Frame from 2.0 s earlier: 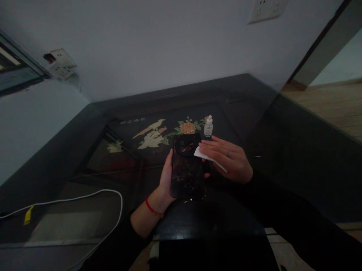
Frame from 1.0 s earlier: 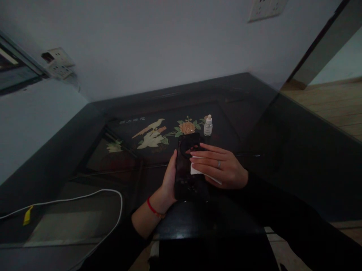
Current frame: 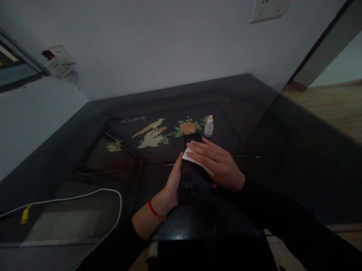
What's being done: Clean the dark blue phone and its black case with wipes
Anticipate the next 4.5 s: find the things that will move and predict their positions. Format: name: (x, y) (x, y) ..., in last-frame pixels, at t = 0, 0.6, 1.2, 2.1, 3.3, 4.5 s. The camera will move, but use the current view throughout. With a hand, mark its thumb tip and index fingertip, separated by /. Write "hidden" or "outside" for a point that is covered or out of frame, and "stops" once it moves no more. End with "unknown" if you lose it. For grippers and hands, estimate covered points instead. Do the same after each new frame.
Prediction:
black phone case: (196, 178) (184, 164) (164, 156) stops
dark blue phone: (192, 139) (192, 139) (192, 139) (202, 158) (202, 167) (206, 168)
white folded wipe: (196, 160) (218, 142) (213, 142) (214, 142) (219, 136) (201, 160)
left hand: (185, 154)/(203, 156) (171, 146)/(190, 143) (171, 142)/(160, 135) (186, 148)/(182, 138) (191, 156)/(196, 146) (190, 155)/(198, 147)
right hand: (198, 164)/(185, 158) (221, 143)/(208, 137) (215, 144)/(204, 140) (212, 140)/(208, 140) (221, 139)/(210, 131) (207, 157)/(192, 152)

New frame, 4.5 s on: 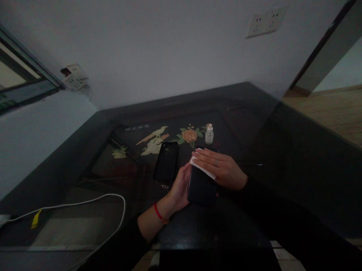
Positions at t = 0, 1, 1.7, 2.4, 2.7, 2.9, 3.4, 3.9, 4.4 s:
dark blue phone: (204, 176) (199, 176) (197, 174) (197, 168) (197, 167) (195, 168) (190, 164) (185, 162) (196, 172)
white folded wipe: (201, 167) (200, 172) (208, 152) (195, 192) (194, 203) (198, 174) (196, 193) (200, 181) (208, 154)
left hand: (190, 163)/(199, 154) (180, 156)/(196, 153) (179, 156)/(195, 150) (178, 154)/(193, 151) (177, 153)/(192, 149) (176, 153)/(192, 148) (171, 151)/(186, 146) (168, 148)/(183, 143) (179, 154)/(193, 149)
right hand: (207, 165)/(193, 159) (204, 174)/(188, 168) (212, 158)/(199, 146) (199, 190)/(184, 185) (199, 196)/(184, 192) (202, 180)/(188, 174) (203, 188)/(187, 184) (204, 183)/(189, 180) (213, 158)/(199, 149)

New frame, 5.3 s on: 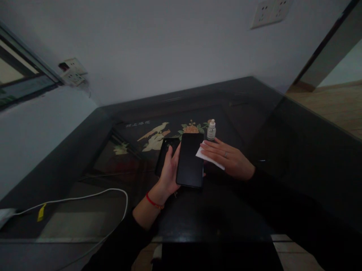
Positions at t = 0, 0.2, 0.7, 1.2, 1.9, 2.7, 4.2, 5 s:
dark blue phone: (191, 160) (188, 159) (202, 173) (200, 168) (199, 166) (203, 166) (191, 161) (195, 172)
white folded wipe: (209, 158) (201, 184) (203, 162) (203, 162) (195, 197) (191, 201) (219, 150) (220, 143)
left hand: (173, 147)/(186, 140) (171, 145)/(184, 140) (189, 155)/(203, 151) (182, 151)/(196, 146) (179, 150)/(194, 147) (177, 149)/(197, 147) (181, 151)/(193, 148) (180, 153)/(200, 156)
right hand: (212, 161)/(199, 156) (209, 179)/(192, 176) (209, 161)/(195, 156) (208, 165)/(193, 158) (202, 192)/(186, 188) (197, 196)/(181, 193) (218, 153)/(205, 145) (219, 143)/(212, 137)

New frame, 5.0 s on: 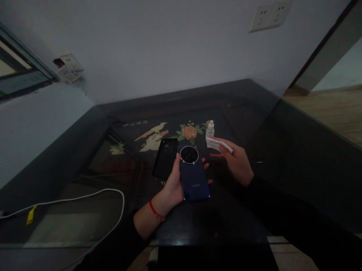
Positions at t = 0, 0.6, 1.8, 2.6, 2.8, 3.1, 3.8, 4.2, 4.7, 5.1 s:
dark blue phone: (193, 173) (203, 185) (196, 175) (204, 185) (201, 181) (199, 178) (193, 172) (200, 179) (198, 176) (196, 174)
white folded wipe: (218, 144) (205, 159) (203, 179) (210, 159) (212, 158) (213, 155) (208, 182) (204, 182) (197, 187) (199, 182)
left hand: (179, 154)/(198, 156) (187, 160)/(213, 170) (180, 156)/(205, 160) (190, 162)/(220, 178) (186, 159)/(215, 171) (182, 157)/(212, 166) (177, 154)/(202, 156) (184, 159)/(207, 164) (182, 157)/(205, 165) (180, 156)/(207, 158)
right hand: (218, 144)/(211, 138) (210, 161)/(197, 152) (204, 185)/(192, 176) (213, 161)/(199, 151) (213, 161)/(200, 154) (215, 158)/(204, 147) (209, 181)/(198, 174) (208, 187)/(193, 175) (199, 192)/(185, 185) (201, 188)/(187, 180)

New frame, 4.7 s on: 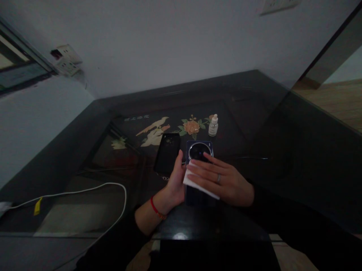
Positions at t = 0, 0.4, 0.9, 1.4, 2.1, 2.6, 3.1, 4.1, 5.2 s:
dark blue phone: (200, 172) (198, 169) (196, 168) (192, 163) (185, 160) (203, 178) (200, 175) (206, 185) (200, 171)
white folded wipe: (199, 184) (201, 178) (196, 209) (206, 174) (209, 197) (202, 171) (208, 172) (200, 170) (195, 198)
left hand: (183, 153)/(207, 161) (182, 151)/(210, 154) (178, 148)/(208, 153) (175, 146)/(202, 149) (168, 143)/(197, 145) (189, 154)/(213, 164) (186, 152)/(211, 160) (191, 157)/(218, 171) (182, 152)/(214, 159)
right hand: (201, 188)/(187, 181) (203, 184)/(188, 177) (202, 198)/(187, 195) (208, 177)/(193, 170) (213, 200)/(196, 190) (207, 173)/(193, 164) (211, 173)/(197, 166) (206, 168)/(192, 161) (199, 195)/(184, 191)

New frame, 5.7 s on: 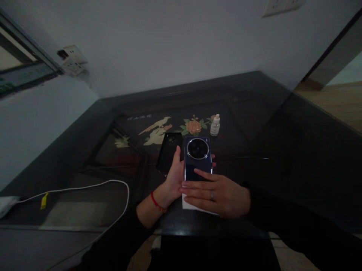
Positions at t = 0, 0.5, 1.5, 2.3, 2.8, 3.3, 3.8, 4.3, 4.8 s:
dark blue phone: (199, 167) (194, 163) (206, 177) (191, 161) (204, 177) (198, 170) (195, 165) (191, 161) (193, 158)
white folded wipe: (197, 206) (206, 171) (215, 152) (213, 201) (204, 169) (215, 154) (219, 155) (223, 155) (221, 144)
left hand: (180, 147)/(210, 153) (177, 145)/(205, 148) (191, 153)/(220, 163) (174, 143)/(205, 148) (193, 153)/(216, 160) (184, 148)/(211, 154) (179, 146)/(205, 148) (183, 145)/(198, 150) (188, 151)/(189, 140)
right hand: (201, 201)/(185, 197) (210, 176)/(195, 169) (220, 153)/(205, 147) (221, 209)/(201, 198) (207, 169)/(194, 164) (217, 159)/(202, 151) (222, 157)/(207, 150) (223, 155)/(208, 154) (225, 146)/(215, 139)

